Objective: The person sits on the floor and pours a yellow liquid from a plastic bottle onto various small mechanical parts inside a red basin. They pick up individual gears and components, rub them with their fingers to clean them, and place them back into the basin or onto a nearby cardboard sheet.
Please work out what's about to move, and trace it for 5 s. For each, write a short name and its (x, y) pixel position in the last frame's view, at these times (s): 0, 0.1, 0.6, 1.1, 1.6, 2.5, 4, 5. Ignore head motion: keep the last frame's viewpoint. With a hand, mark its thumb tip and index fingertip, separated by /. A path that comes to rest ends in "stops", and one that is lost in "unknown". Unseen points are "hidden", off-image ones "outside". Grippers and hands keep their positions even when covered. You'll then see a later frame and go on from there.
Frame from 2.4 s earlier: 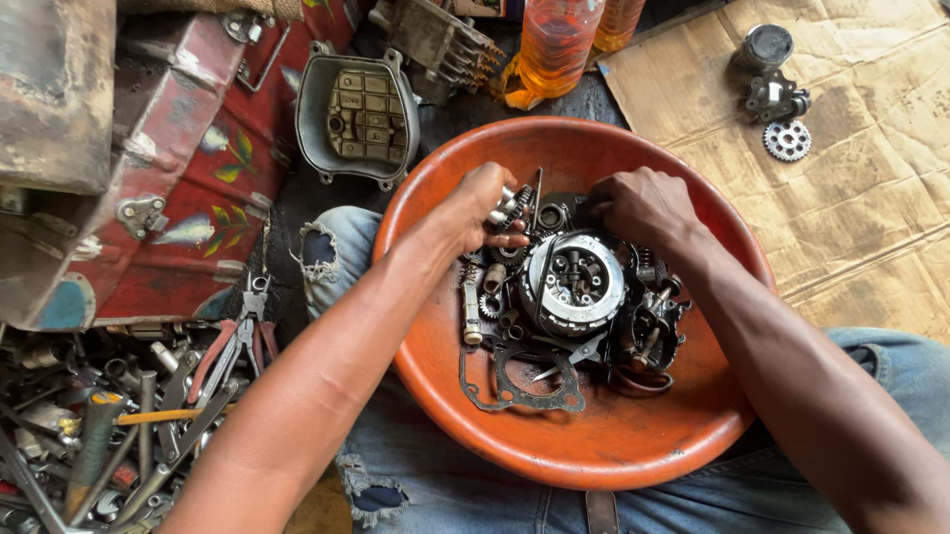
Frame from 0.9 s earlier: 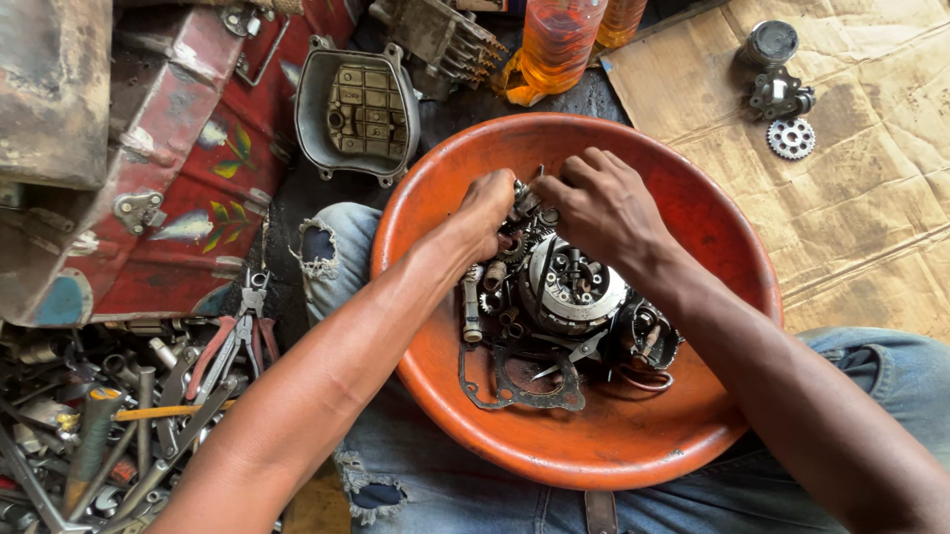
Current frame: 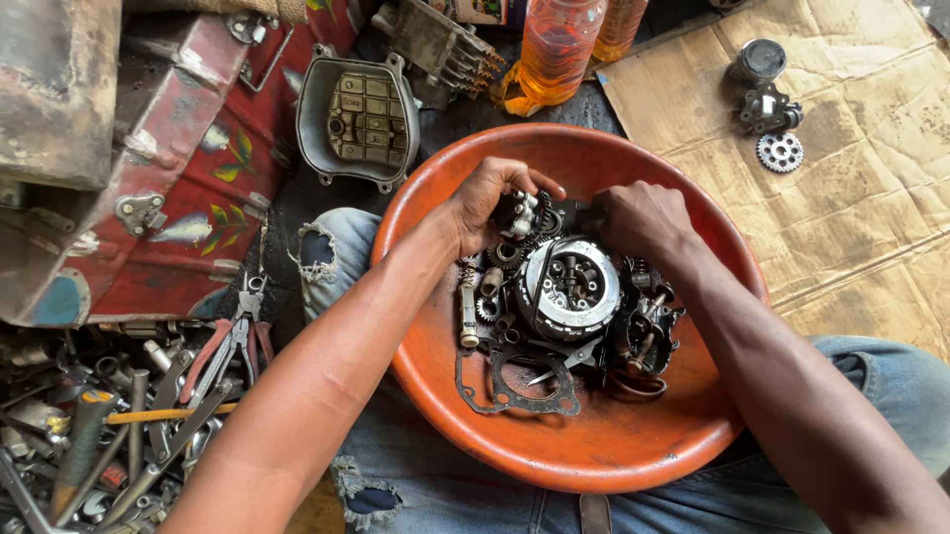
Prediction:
metal camshaft with bearing and sprocket: (524, 214) (522, 208) (509, 200) (514, 224) (514, 217) (512, 212) (516, 203) (543, 197)
small dark oily rag: (589, 217) (592, 217) (573, 171) (505, 169) (524, 158) (586, 173) (576, 178) (593, 211)
left hand: (529, 184)/(557, 192) (537, 177)/(552, 189) (527, 160)/(532, 180) (533, 172)/(542, 185) (513, 158)/(538, 190) (534, 176)/(525, 203) (529, 169)/(529, 198) (535, 183)/(549, 184)
right hand: (591, 223)/(594, 213) (586, 227)/(591, 217) (560, 194)/(554, 170) (499, 194)/(488, 167) (511, 186)/(507, 159) (569, 196)/(567, 177) (578, 175)/(568, 168) (588, 219)/(587, 214)

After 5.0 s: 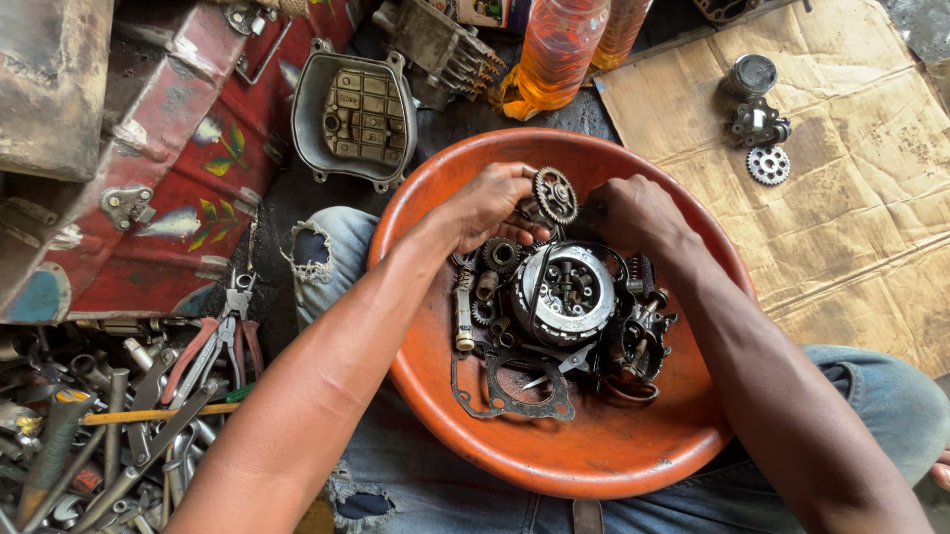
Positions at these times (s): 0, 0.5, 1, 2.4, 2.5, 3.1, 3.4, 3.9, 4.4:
metal camshaft with bearing and sprocket: (546, 200) (513, 192) (509, 193) (513, 200) stops
small dark oily rag: (592, 217) (593, 216) (530, 216) (554, 205) (578, 199) (593, 196) (546, 200) (527, 212) (531, 215)
left hand: (539, 186)/(552, 188) (499, 165)/(525, 187) (507, 162)/(525, 187) (513, 169)/(517, 188) (511, 167)/(516, 188) (509, 174)/(515, 180) (507, 177)/(517, 181) stops
right hand: (587, 224)/(586, 219) (583, 226)/(581, 215) (535, 210)/(514, 200) (552, 204)/(548, 198) (564, 199)/(562, 193) (583, 207)/(568, 201) (543, 203)/(525, 192) (540, 210)/(530, 193) (555, 212)/(530, 193)

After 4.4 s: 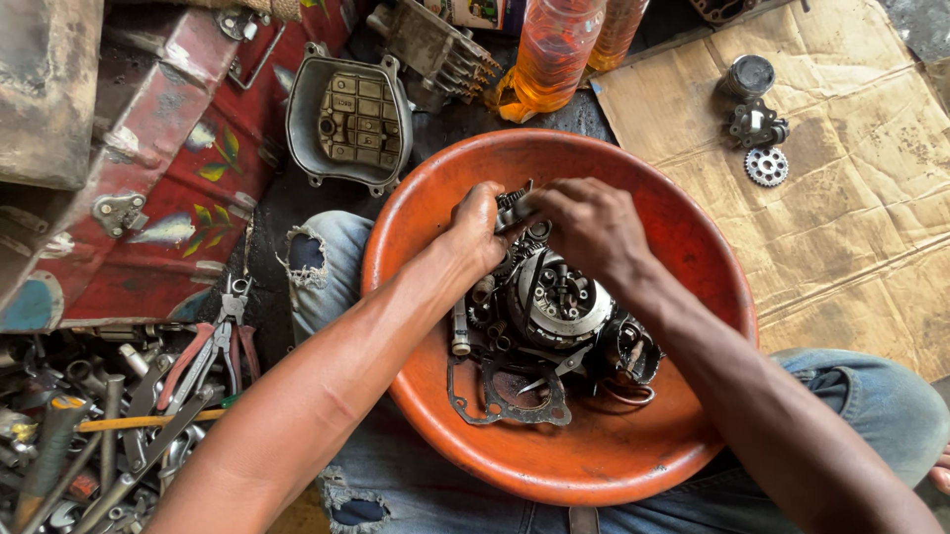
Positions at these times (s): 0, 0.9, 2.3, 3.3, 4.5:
small dark oily rag: (525, 220) (582, 219) (541, 211) (593, 230) (513, 161)
left hand: (499, 184)/(508, 189) (507, 169)/(516, 181) (522, 180)/(524, 189) (514, 172)/(530, 186) (510, 162)/(536, 180)
right hand: (549, 217)/(524, 198) (582, 230)/(574, 219) (532, 219)/(528, 204) (591, 238)/(581, 236) (511, 191)/(502, 164)

